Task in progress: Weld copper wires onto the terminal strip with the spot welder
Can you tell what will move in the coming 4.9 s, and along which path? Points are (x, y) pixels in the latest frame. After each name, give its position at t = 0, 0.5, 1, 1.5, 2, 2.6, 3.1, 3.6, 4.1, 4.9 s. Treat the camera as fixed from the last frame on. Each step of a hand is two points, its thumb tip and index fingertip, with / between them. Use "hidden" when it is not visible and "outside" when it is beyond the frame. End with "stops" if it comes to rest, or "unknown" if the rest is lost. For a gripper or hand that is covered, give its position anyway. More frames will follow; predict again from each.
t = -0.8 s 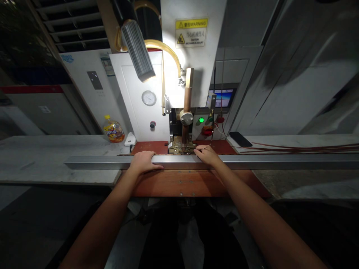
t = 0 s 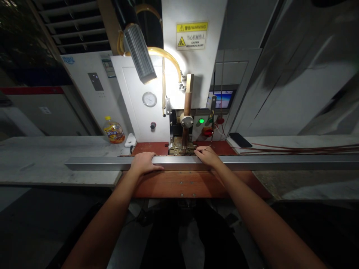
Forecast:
right hand: (195, 151)/(196, 157) (195, 151)/(197, 158) (196, 151)/(197, 158) (196, 151)/(197, 158) (197, 153)/(200, 160) (198, 154)/(201, 161) (199, 154)/(202, 161) (200, 154)/(204, 161) (201, 154)/(204, 160) (203, 153)/(206, 160)

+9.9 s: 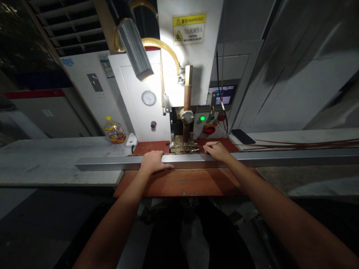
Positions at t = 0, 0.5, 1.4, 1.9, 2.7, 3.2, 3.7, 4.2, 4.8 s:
thin dark-sleeved copper wire: (223, 107) (221, 108) (219, 110) (216, 109) stops
left hand: (174, 167)/(163, 158) (174, 167)/(162, 158) (174, 168)/(163, 158) (173, 170)/(164, 156) (163, 170)/(156, 155) (163, 168)/(154, 158) stops
right hand: (203, 145)/(207, 153) (197, 147)/(200, 153) (196, 147)/(201, 154) (196, 148)/(197, 154) stops

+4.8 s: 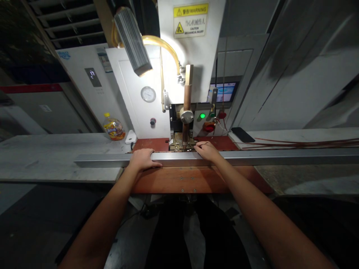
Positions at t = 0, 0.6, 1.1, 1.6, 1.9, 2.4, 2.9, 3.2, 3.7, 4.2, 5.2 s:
right hand: (194, 146)/(194, 152) (195, 146)/(196, 152) (196, 147)/(197, 153) (196, 147)/(198, 154) (197, 148)/(200, 155) (199, 149)/(201, 156) (201, 149)/(204, 156) (201, 149)/(205, 156) (203, 149)/(207, 156) (204, 148)/(207, 155) (206, 148)/(209, 155)

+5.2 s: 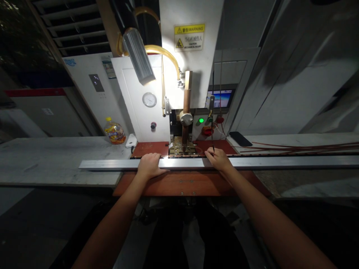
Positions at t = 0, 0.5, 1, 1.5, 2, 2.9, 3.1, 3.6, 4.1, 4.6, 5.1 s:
thin dark-sleeved copper wire: (213, 114) (213, 113) (214, 113) (213, 113) (214, 112) (222, 109) (219, 110) (215, 112) stops
left hand: (168, 170)/(160, 160) (170, 170)/(161, 160) (170, 170)/(160, 160) (171, 170)/(160, 161) (170, 169)/(160, 161) (170, 168)/(160, 159) (171, 168)/(160, 160) (171, 169)/(160, 159) (170, 172)/(164, 155) (162, 168)/(157, 149) (163, 171)/(157, 155)
right hand: (205, 152)/(208, 158) (206, 151)/(209, 158) (205, 149)/(207, 156) (204, 149)/(207, 156) (204, 148)/(208, 155) (199, 147)/(203, 154) (197, 148)/(201, 154) (195, 149)/(197, 155) stops

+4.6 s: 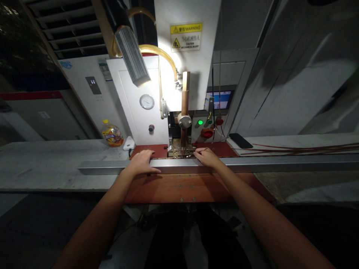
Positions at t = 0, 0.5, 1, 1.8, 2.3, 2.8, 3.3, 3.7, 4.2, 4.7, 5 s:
left hand: (160, 173)/(155, 153) (161, 175)/(155, 158) (161, 174)/(157, 161) (162, 173)/(155, 160) (162, 173)/(155, 161) stops
right hand: (194, 152)/(195, 158) (194, 152)/(194, 158) (194, 152)/(194, 158) (195, 152)/(194, 158) (195, 152)/(195, 158) (195, 152)/(194, 159) (195, 153)/(195, 159) (196, 154)/(198, 161) (197, 154)/(199, 161) (198, 154)/(200, 162) (199, 154)/(202, 162)

